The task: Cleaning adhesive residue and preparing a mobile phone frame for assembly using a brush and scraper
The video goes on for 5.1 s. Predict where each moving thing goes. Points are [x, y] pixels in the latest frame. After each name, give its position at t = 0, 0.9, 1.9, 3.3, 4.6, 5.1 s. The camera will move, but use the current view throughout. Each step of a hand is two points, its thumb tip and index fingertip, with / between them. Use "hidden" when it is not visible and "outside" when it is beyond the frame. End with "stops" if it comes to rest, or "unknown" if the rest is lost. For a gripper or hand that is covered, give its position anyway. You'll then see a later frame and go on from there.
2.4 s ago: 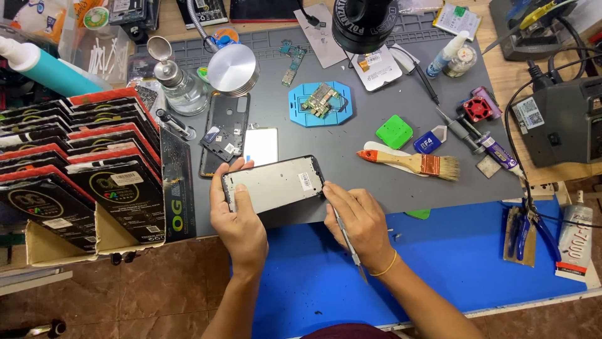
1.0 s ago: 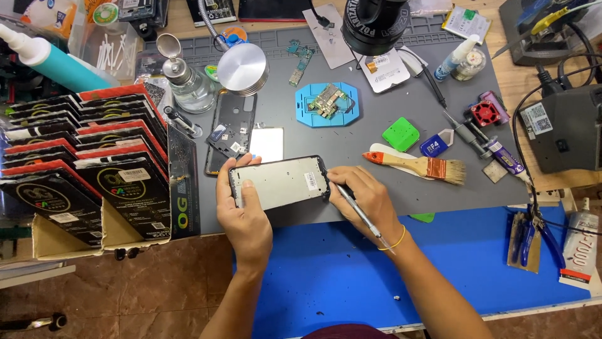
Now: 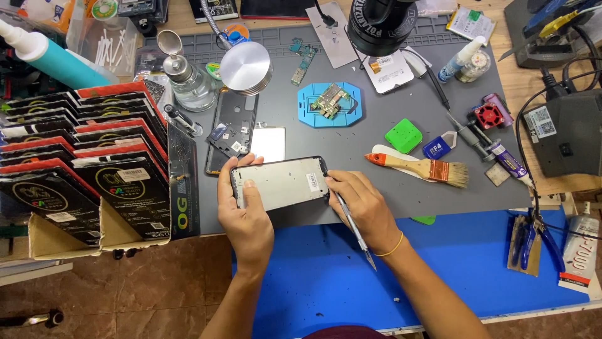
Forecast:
phone frame with silver plate: [279, 184] [283, 182] [283, 184] [283, 185] [283, 188] [295, 203]
metal scraper knife: [354, 229] [369, 172] [370, 170] [374, 172] [398, 191] [376, 182]
left hand: [250, 182]/[237, 157] [250, 181]/[238, 154] [252, 180]/[240, 154] [254, 182]/[240, 155] [250, 186]/[237, 159] [254, 202]/[248, 171]
right hand: [331, 187]/[327, 184] [336, 164]/[331, 157] [336, 165]/[336, 164] [335, 169]/[335, 166] [369, 172]/[354, 163] [349, 186]/[351, 195]

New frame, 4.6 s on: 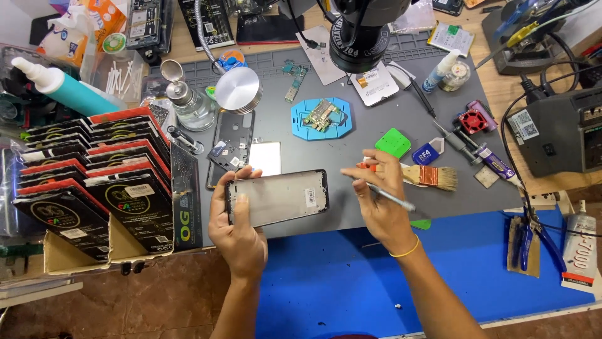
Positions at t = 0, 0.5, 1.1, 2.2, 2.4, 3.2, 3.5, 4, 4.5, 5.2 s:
phone frame with silver plate: [277, 197] [288, 210] [299, 213] [289, 204] stops
metal scraper knife: [386, 195] [367, 188] [340, 196] [353, 270] [423, 238] [377, 270] [372, 274] [371, 265] [385, 235] [390, 230]
left hand: [246, 195]/[234, 171] [249, 209]/[244, 182] [267, 214]/[265, 189] [259, 200]/[250, 177] [258, 202]/[249, 179] [259, 205]/[248, 183] [254, 204]/[249, 183] [259, 205]/[248, 183] [259, 203]/[250, 179] [263, 202]/[255, 177]
right hand: [357, 178]/[344, 170] [341, 193]/[344, 202] [344, 202]/[351, 201] [339, 243]/[354, 250] [395, 235]/[361, 214] [345, 236]/[343, 227] [344, 233]/[341, 222] [342, 227]/[340, 216] [347, 215]/[343, 208] [348, 213]/[347, 211]

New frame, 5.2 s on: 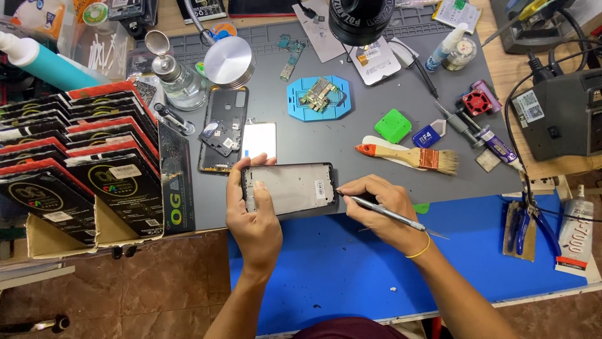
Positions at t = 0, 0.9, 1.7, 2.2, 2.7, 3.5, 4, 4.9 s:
phone frame with silver plate: [288, 188] [289, 190] [289, 190] [289, 191] [289, 192] [281, 186] [274, 182] [333, 208]
metal scraper knife: [388, 214] [389, 211] [389, 210] [392, 213] [390, 214] [373, 223] [371, 247] [399, 212]
left hand: [257, 184]/[249, 158] [259, 188]/[248, 162] [259, 189]/[251, 164] [259, 190]/[249, 165] [260, 191]/[252, 164] [242, 178]/[236, 155] [233, 180]/[221, 158] [369, 274]/[384, 273]
right hand: [345, 197]/[345, 194] [347, 194]/[346, 194] [348, 197]/[346, 196] [351, 203]/[348, 203] [350, 205]/[350, 209] [343, 207]/[339, 190] [336, 219]/[343, 225] [361, 182]/[311, 177]

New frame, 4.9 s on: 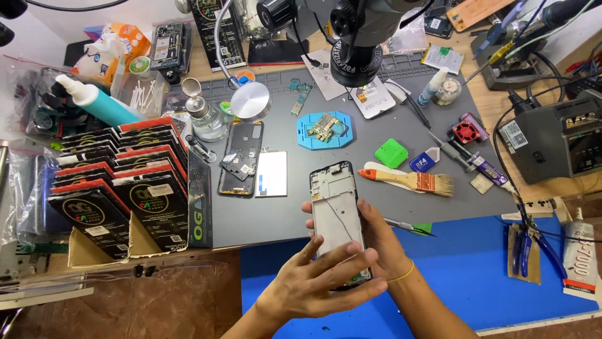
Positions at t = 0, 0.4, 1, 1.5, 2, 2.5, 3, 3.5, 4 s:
phone frame with silver plate: [337, 221] [322, 224] [300, 212] [300, 213] [300, 213] [301, 214] [302, 215] [303, 216] [309, 216]
metal scraper knife: [395, 224] [363, 229] [374, 205] [365, 180] [360, 182] [361, 180] [364, 176] [367, 174] [368, 172]
left hand: [371, 284]/[384, 280] [301, 204]/[296, 163] [270, 180]/[298, 158] [268, 182]/[304, 163] [269, 185]/[301, 164] [271, 185]/[301, 164] [269, 179]/[308, 160] [272, 177]/[309, 159] [283, 177]/[316, 161]
right hand: [360, 197]/[318, 195] [325, 217]/[323, 183] [345, 176]/[345, 160] [320, 166]/[317, 156] [318, 169]/[316, 158] [318, 170]/[316, 162] [317, 171]/[315, 163] [321, 171]/[318, 164] [327, 167]/[324, 163]

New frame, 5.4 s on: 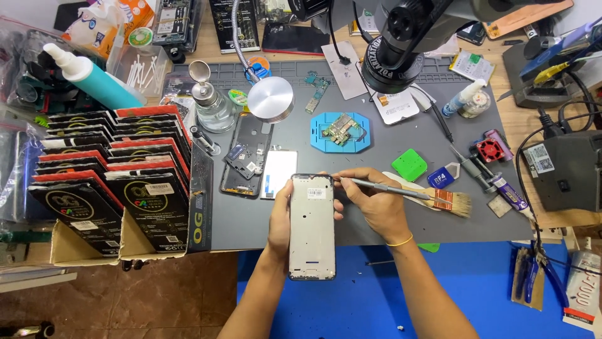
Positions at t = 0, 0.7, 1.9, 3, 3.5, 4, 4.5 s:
phone frame with silver plate: [312, 226] [316, 227] [319, 226] [328, 227] stops
metal scraper knife: [388, 188] [389, 185] [389, 195] [377, 201] [374, 209] stops
left hand: [291, 179]/[333, 175] [295, 181]/[330, 170] [296, 183]/[333, 168] [320, 193]/[320, 170] [314, 199]/[317, 171] stops
right hand: [340, 179]/[337, 174] [342, 180]/[342, 175] [343, 183]/[343, 179] [341, 183]/[336, 174] [337, 187]/[337, 187] stops

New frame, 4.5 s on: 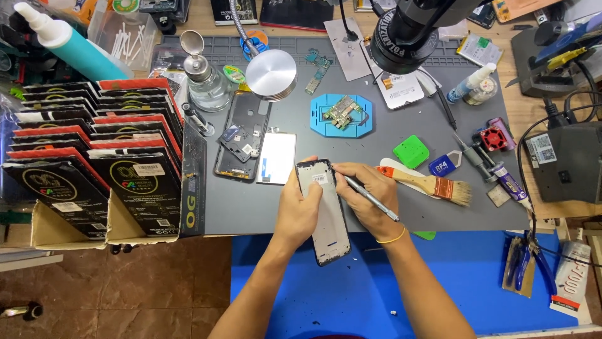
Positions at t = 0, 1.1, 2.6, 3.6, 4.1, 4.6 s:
metal scraper knife: [371, 199] [369, 211] [416, 216] [392, 211] [384, 219] hidden
wooden brush with red tip: [424, 184] [424, 184] [424, 184] [424, 184] [417, 179] [403, 182]
left hand: [312, 184]/[314, 157] [313, 185]/[316, 158] [315, 188]/[318, 160] [312, 184]/[313, 152] [295, 180]/[318, 153] [289, 174]/[322, 153]
right hand: [338, 172]/[335, 171] [339, 179]/[335, 179] [367, 188]/[362, 195] [392, 215]/[405, 224] [420, 183]/[427, 176] [363, 173]/[376, 161]

